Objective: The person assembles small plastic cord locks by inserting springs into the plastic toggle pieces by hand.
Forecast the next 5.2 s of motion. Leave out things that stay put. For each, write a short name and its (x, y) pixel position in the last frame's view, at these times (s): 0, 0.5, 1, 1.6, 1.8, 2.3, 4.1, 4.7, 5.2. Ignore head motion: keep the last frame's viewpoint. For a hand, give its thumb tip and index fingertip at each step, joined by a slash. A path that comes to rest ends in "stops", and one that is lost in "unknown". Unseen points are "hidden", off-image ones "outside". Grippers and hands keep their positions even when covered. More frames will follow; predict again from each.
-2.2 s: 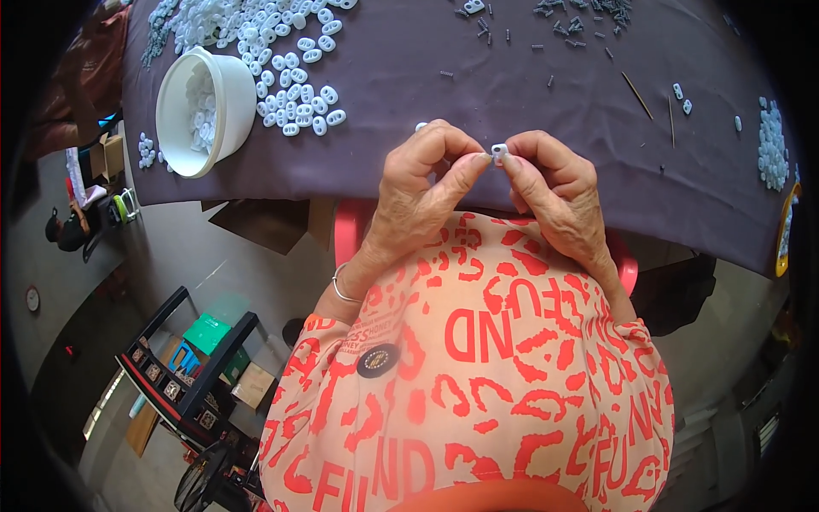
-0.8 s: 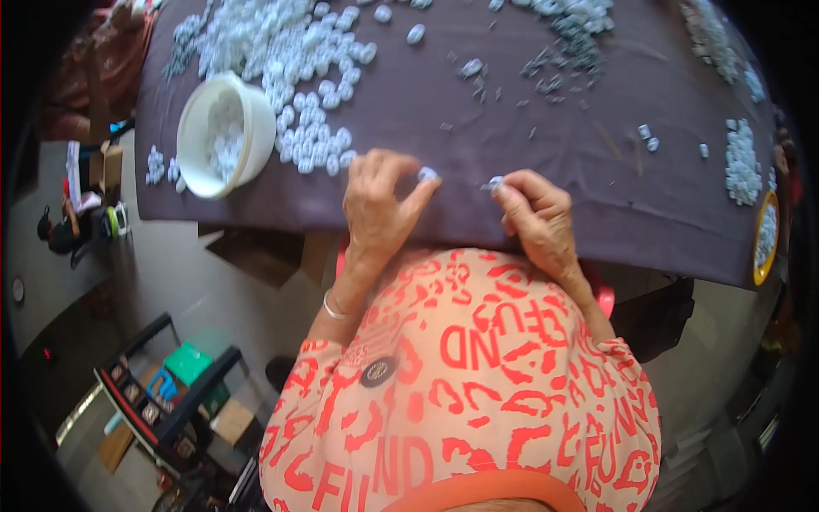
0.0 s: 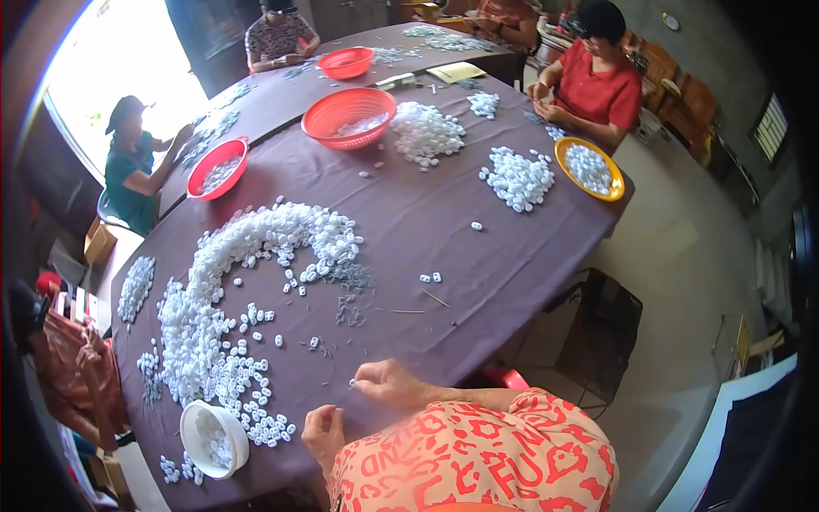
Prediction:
white oval cord lock housing: hidden hidden hidden (344, 393) (346, 405) (352, 411) (343, 397) (343, 397) (350, 406)
small white cord lock plunger: (353, 383) (357, 380) (363, 377) (375, 368) (374, 373) (374, 370) (377, 374) (378, 369) (360, 394)
small metal spring: hidden hidden hidden (371, 374) (371, 379) (370, 375) (372, 379) (374, 375) (356, 401)
left hand: (338, 411)/(331, 409) (335, 413)/(329, 411) (322, 410)/(319, 404) (333, 399)/(336, 385) (335, 411)/(339, 397) (346, 413)/(345, 405) (341, 400)/(331, 394) (341, 401)/(341, 397) (342, 411)/(347, 403)
right hand: (355, 385)/(355, 385) (360, 380)/(360, 382) (367, 380)/(364, 386) (379, 368)/(378, 373) (377, 373)/(377, 377) (376, 370)/(377, 374) (379, 373)/(380, 379) (381, 371)/(381, 376) (365, 396)/(364, 397)

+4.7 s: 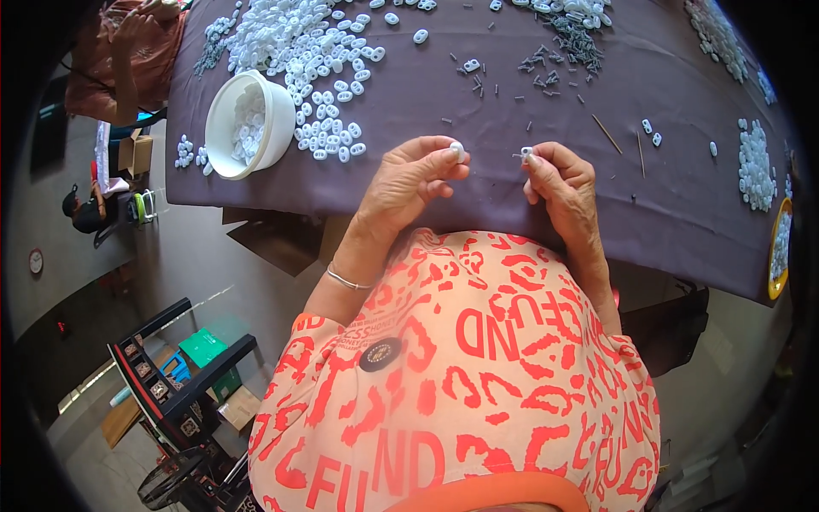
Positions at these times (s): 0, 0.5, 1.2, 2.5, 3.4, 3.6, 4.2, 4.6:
white oval cord lock housing: (457, 150) (464, 169) (466, 182) (468, 184) (467, 186) (469, 188) (471, 178) (475, 174)
small white cord lock plunger: (526, 154) (494, 168) (487, 180) (479, 181) (478, 185) (480, 188) (480, 177) (483, 174)
small metal spring: (516, 155) (481, 172) (478, 182) hidden hidden hidden hidden hidden
left hand: (452, 154)/(454, 148) (451, 169)/(462, 162) (459, 184)/(464, 177) (460, 184)/(464, 179) (462, 188)/(462, 182) (465, 190)/(464, 184) (465, 180)/(466, 177) (458, 168)/(466, 167)
right hand: (529, 159)/(521, 163) (500, 176)/(495, 175) (494, 186)/(492, 187) (488, 186)/(482, 190) (484, 189)/(482, 196) (485, 193)/(482, 201) (481, 187)/(482, 194) (480, 186)/(484, 167)

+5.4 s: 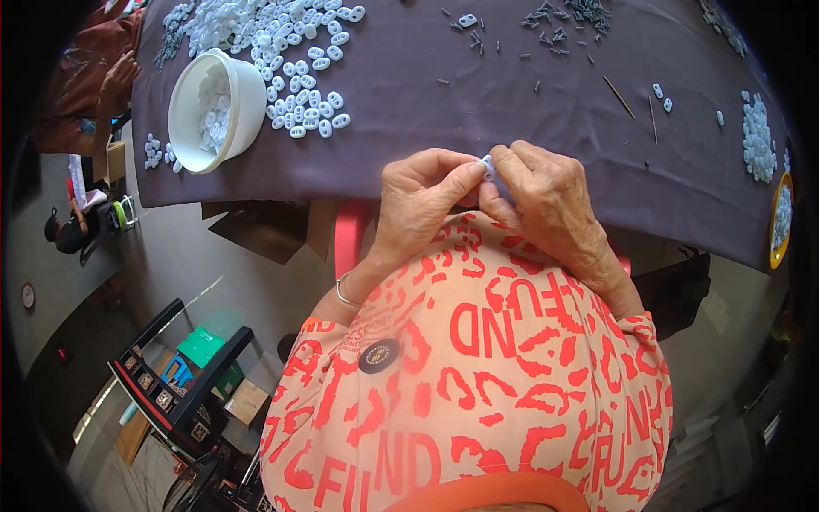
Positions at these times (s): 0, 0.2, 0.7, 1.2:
right hand: (494, 179)/(505, 169) (490, 180)/(501, 174) (485, 179)/(494, 177) (482, 181)/(491, 179)

